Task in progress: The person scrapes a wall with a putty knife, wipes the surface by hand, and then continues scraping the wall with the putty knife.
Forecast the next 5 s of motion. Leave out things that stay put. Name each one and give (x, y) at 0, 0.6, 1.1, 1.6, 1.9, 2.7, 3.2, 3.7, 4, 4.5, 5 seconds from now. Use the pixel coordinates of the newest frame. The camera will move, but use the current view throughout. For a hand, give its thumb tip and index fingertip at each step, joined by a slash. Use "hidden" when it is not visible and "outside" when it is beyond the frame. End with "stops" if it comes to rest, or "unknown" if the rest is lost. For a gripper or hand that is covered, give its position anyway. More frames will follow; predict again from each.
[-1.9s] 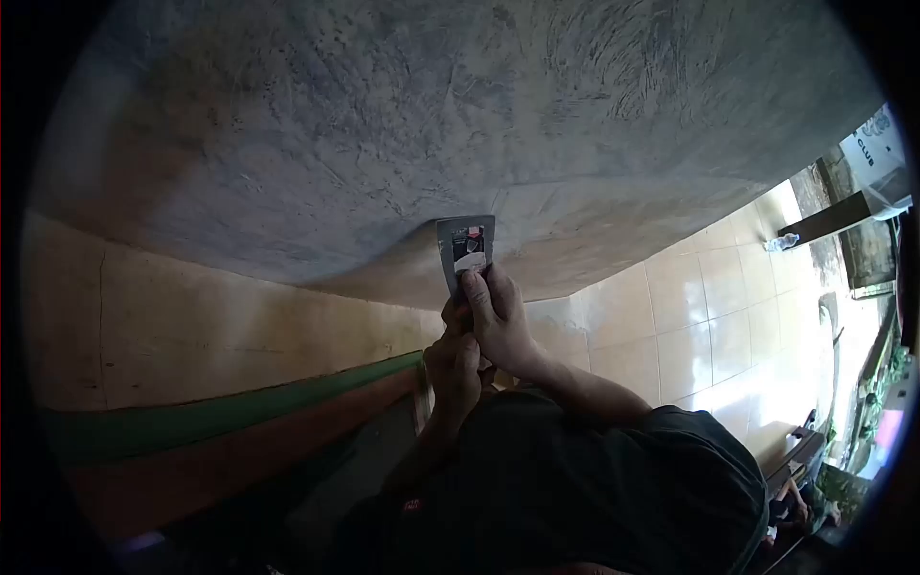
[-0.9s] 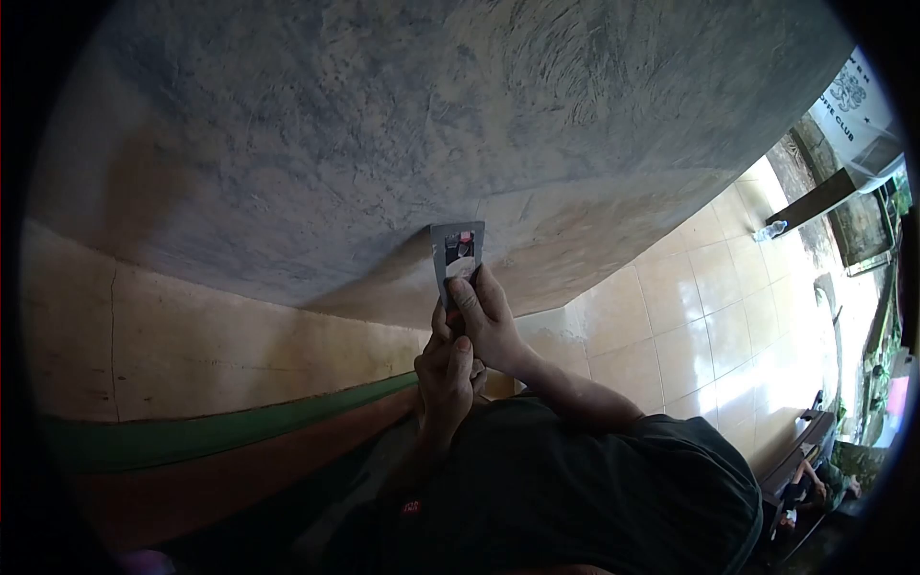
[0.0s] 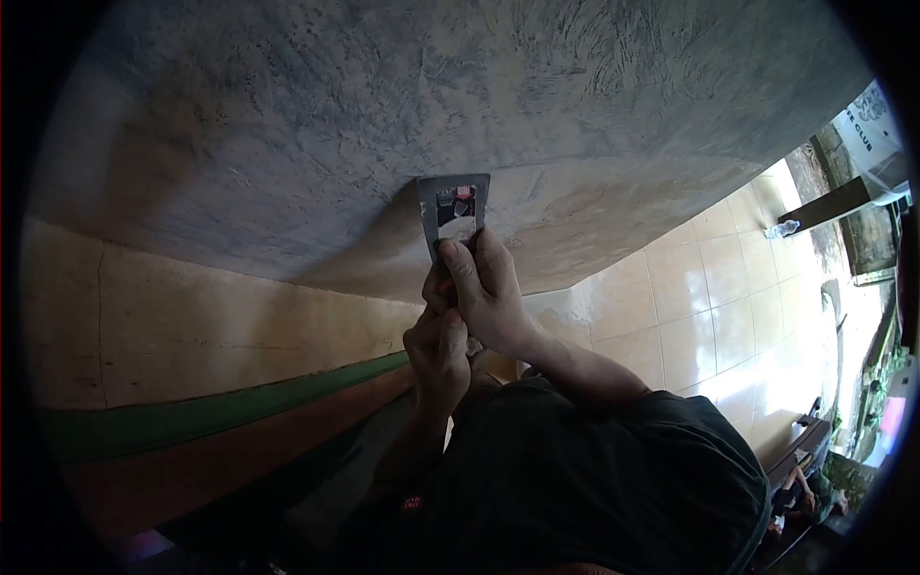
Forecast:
metal putty knife with red and black handle: (456, 233) (457, 231) (460, 249) (457, 225) (461, 237) (487, 302) (610, 262) (475, 263) (476, 254) (474, 270) (472, 239)
left hand: (444, 310)/(464, 296) (448, 308)/(468, 339) (458, 322)/(477, 353) (448, 301)/(473, 336) (464, 305)/(487, 338) (487, 387)/(489, 398) (440, 318)/(473, 336) (522, 279)/(518, 285) (514, 262)/(500, 288) (429, 256)/(460, 287) (464, 305)/(474, 271)
right hand: (443, 244)/(444, 254) (446, 242)/(445, 254) (452, 254)/(450, 266) (446, 233)/(444, 245) (454, 241)/(455, 259) (497, 346)/(469, 343) (592, 310)/(563, 297) (495, 309)/(476, 326) (481, 311)/(466, 325) (473, 307)/(452, 319) (458, 276)/(438, 273)

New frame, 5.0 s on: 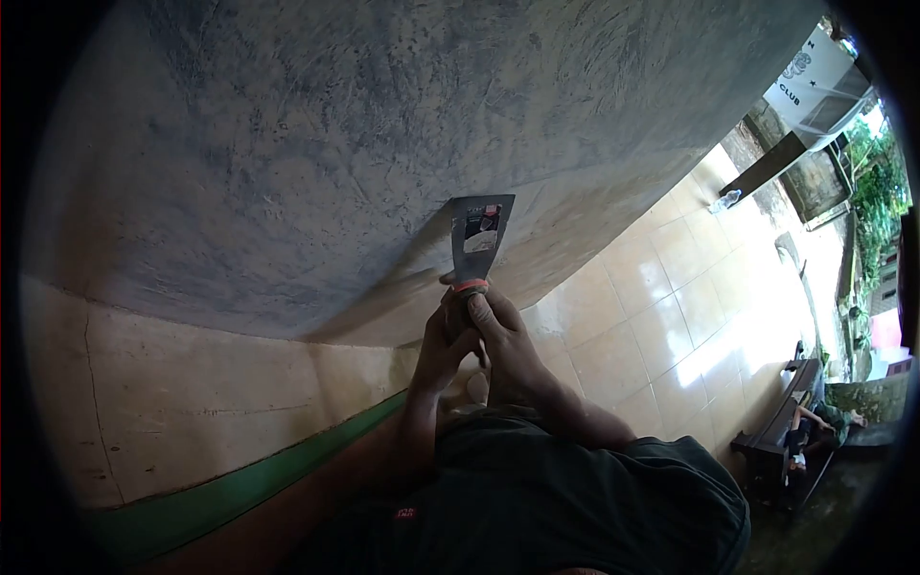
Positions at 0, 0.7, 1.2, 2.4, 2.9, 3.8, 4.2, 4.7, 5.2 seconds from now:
metal putty knife with red and black handle: (474, 262) (457, 284) (465, 279) (478, 267) (461, 279) (486, 247) (471, 276) (476, 269) (480, 270)
left hand: (478, 324)/(478, 292) (443, 371)/(443, 341) (448, 361)/(462, 355) (478, 344)/(484, 369) (460, 349)/(464, 377) (465, 341)/(486, 340) (454, 364)/(478, 373) (465, 336)/(487, 340) (467, 346)/(483, 340)
right hand: (472, 297)/(450, 299) (469, 269)/(452, 275) (477, 268)/(457, 271) (485, 260)/(468, 281) (468, 266)/(454, 287) (497, 239)/(480, 260) (480, 266)/(471, 292) (485, 254)/(471, 276) (490, 257)/(474, 279)

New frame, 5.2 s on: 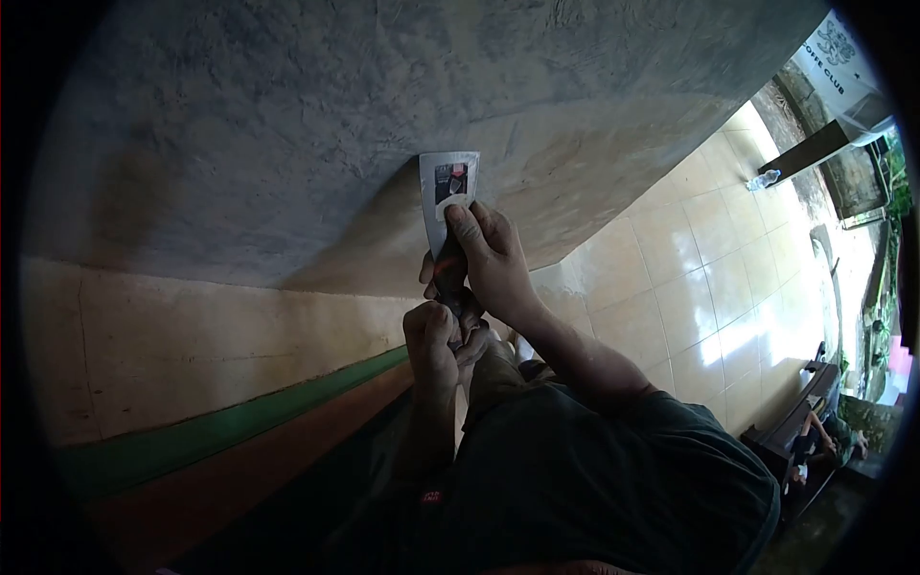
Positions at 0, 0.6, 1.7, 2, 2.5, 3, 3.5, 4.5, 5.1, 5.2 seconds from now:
metal putty knife with red and black handle: (448, 220) (447, 227) (454, 202) (450, 203) (447, 194) (440, 216) (449, 180) (437, 204) (431, 208) (430, 213)
left hand: (431, 303)/(455, 297) (454, 313)/(465, 354) (442, 293)/(454, 304) (446, 293)/(457, 305) (442, 287)/(457, 296) (441, 307)/(456, 318) (443, 297)/(460, 302) (441, 292)/(455, 277) (423, 300)/(439, 313) (413, 298)/(437, 318)
right hand: (454, 205)/(439, 229) (452, 207)/(440, 237) (445, 206)/(441, 221) (445, 208)/(441, 229) (441, 197)/(439, 215) (430, 218)/(430, 237) (444, 198)/(435, 218) (432, 208)/(430, 225) (427, 211)/(426, 230) (422, 213)/(422, 231)

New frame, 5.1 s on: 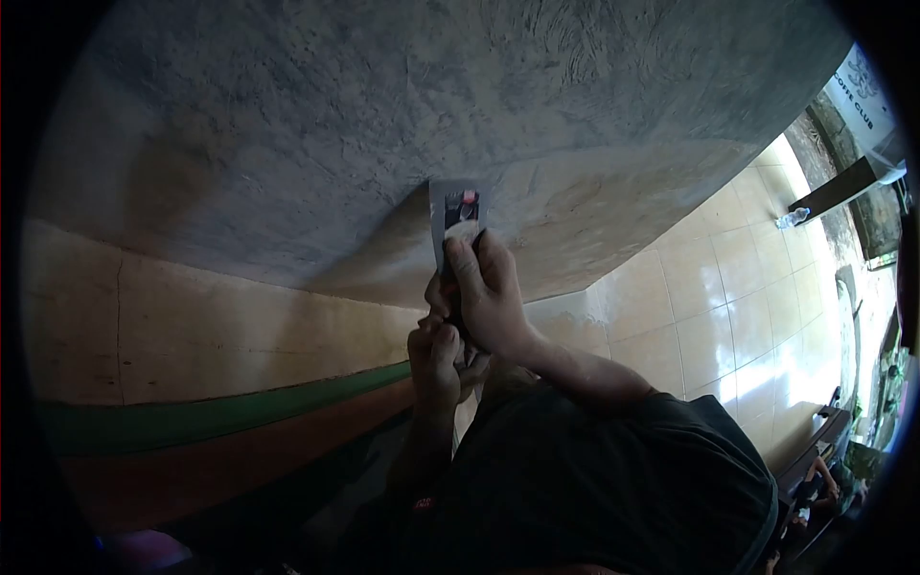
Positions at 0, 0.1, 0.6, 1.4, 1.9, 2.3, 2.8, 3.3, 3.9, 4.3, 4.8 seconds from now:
metal putty knife with red and black handle: (457, 236) (456, 240) (446, 237) (439, 235) (449, 244) (452, 224) (448, 225) (438, 228) (462, 244) (477, 230) (466, 261)
left hand: (442, 319)/(456, 333) (433, 316)/(454, 337) (417, 342)/(453, 351) (413, 330)/(451, 338) (435, 333)/(458, 361) (430, 324)/(450, 351) (441, 326)/(449, 354) (431, 321)/(436, 353) (412, 325)/(450, 347) (441, 313)/(450, 344) (460, 330)/(466, 359)
right hand: (452, 239)/(450, 256) (448, 241)/(447, 257) (445, 241)/(436, 258) (433, 236)/(436, 260) (444, 243)/(443, 266) (446, 225)/(442, 248) (443, 222)/(432, 243) (432, 227)/(423, 245) (460, 238)/(449, 240) (475, 231)/(467, 245) (464, 251)/(461, 272)

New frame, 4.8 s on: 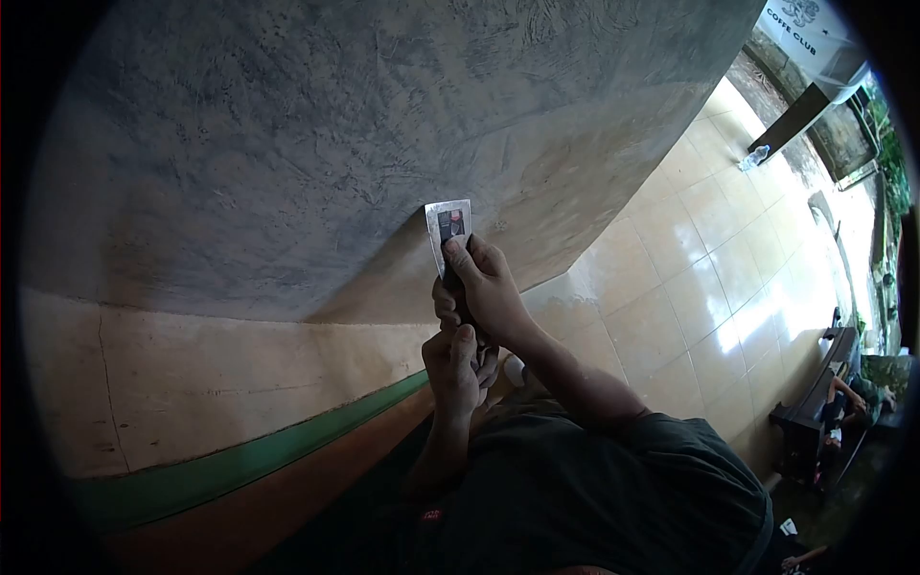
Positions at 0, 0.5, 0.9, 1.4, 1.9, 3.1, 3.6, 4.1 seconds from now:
metal putty knife with red and black handle: (453, 249) (475, 215) (470, 206) (539, 253) (622, 270) (417, 314) (363, 361) (383, 363)
left hand: (461, 321)/(473, 350) (465, 298)/(464, 338) (463, 279)/(469, 314) (580, 304)/(584, 306) (645, 297)/(644, 324) (502, 351)/(474, 361) (430, 378)/(427, 394) (438, 378)/(438, 396)
right hand: (450, 238)/(450, 261) (471, 228)/(457, 256) (456, 215)/(453, 243) (578, 342)/(562, 310) (663, 316)/(638, 325) (500, 392)/(490, 326) outside unknown

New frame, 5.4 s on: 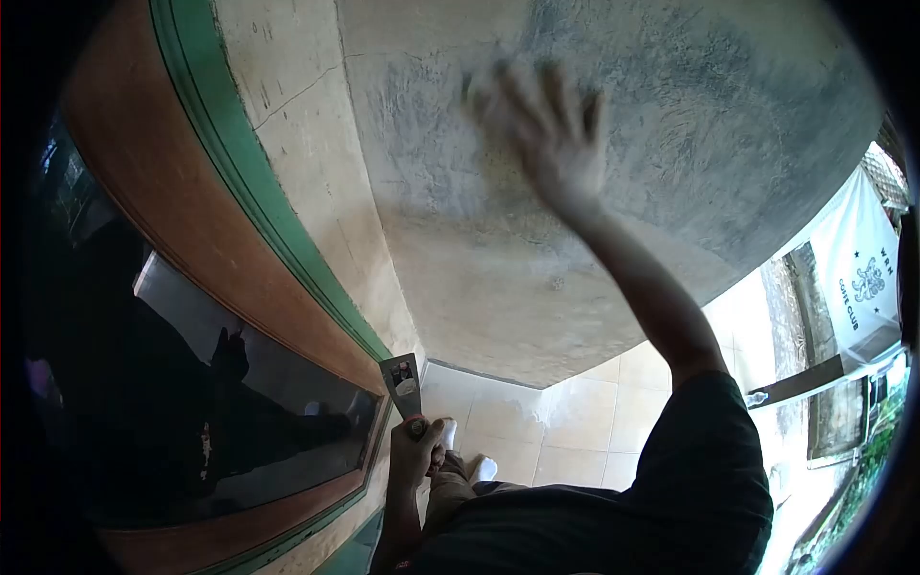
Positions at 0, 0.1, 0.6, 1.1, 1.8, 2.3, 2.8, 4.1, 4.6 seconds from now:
metal putty knife with red and black handle: (408, 402) (406, 408) (395, 402) (401, 353) (493, 288) (558, 246) (544, 253) (557, 240) (566, 234)
small folded piece of sandpaper: (473, 95) (482, 240) (364, 76) (710, 52) (603, 179) (532, 258) (528, 270) (540, 251) (547, 250)
left hand: (442, 423)/(429, 439) (440, 430)/(427, 444) (431, 424)/(418, 436) (430, 383)/(422, 389) (485, 325)/(496, 312) (531, 281)/(536, 302) (523, 297)/(526, 310) (532, 282)/(530, 309) (540, 287)/(524, 299)
right hand: (532, 133)/(491, 95) (528, 255)/(486, 246) (421, 108)/(369, 74) (661, 90)/(670, 51) (528, 318)/(528, 285) (573, 239)/(547, 240) (557, 240)/(540, 253) (571, 226)/(550, 241) (585, 221)/(564, 240)

